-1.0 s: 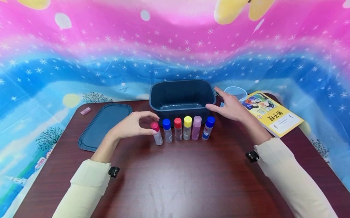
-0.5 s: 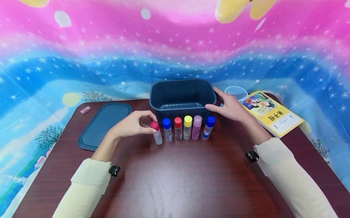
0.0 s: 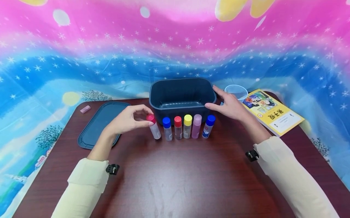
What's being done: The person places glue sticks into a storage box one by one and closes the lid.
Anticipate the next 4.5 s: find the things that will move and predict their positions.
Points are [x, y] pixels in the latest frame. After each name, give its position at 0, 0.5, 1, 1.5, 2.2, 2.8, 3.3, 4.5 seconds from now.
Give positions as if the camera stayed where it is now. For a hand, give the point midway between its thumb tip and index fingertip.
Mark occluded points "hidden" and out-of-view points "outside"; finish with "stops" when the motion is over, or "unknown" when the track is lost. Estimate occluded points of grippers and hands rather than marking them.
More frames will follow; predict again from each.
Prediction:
clear glue stick with magenta cap: [154, 127] [151, 115] [154, 103] [158, 92] [171, 90] [180, 89] [188, 91] [192, 96]
left hand: [154, 120] [150, 105] [151, 89] [153, 78] [166, 78] [177, 81] [188, 84] [195, 89]

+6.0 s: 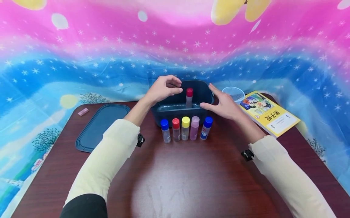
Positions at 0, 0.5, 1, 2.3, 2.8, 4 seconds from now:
clear glue stick with blue cap: [166, 131] [166, 131] [166, 131] [164, 130] [160, 124] [160, 101]
left hand: [184, 86] [174, 92] [169, 102] [168, 124] [162, 116] [148, 90]

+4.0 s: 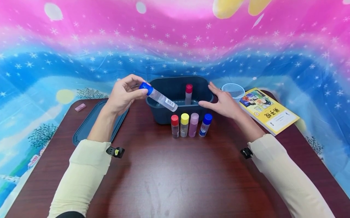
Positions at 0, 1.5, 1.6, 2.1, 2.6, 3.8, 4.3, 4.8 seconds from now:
clear glue stick with blue cap: [159, 97] [170, 89] [170, 90] [173, 92] [174, 93] [178, 93] stops
left hand: [147, 87] [169, 78] [170, 79] [175, 81] [178, 82] [180, 85] [178, 81] [174, 79]

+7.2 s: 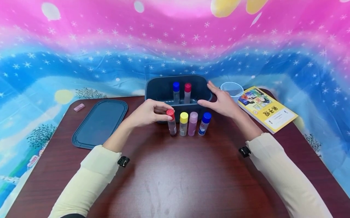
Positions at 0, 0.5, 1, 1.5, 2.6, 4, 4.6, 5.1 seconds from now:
clear glue stick with red cap: [172, 122] [168, 113] [165, 105] [166, 96] [165, 89] [169, 91] stops
left hand: [174, 115] [167, 103] [160, 94] [152, 87] [163, 82] [172, 82] stops

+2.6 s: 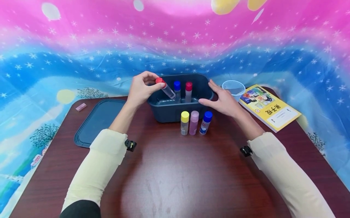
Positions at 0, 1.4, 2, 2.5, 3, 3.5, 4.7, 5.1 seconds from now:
left hand: [163, 81] [172, 81] [173, 82] [172, 82] [170, 79] [172, 79] [189, 111] [190, 115]

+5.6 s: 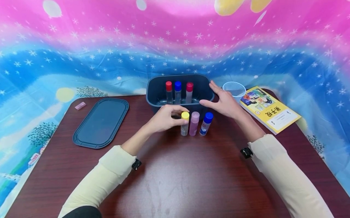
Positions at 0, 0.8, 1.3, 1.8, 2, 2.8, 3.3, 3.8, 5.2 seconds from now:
clear glue stick with yellow cap: [185, 124] [179, 117] [175, 107] [176, 103] [176, 101] [176, 93] [177, 88] [178, 91] [191, 97]
left hand: [191, 117] [183, 108] [172, 99] [166, 95] [165, 93] [165, 87] [170, 81] [179, 81] [197, 92]

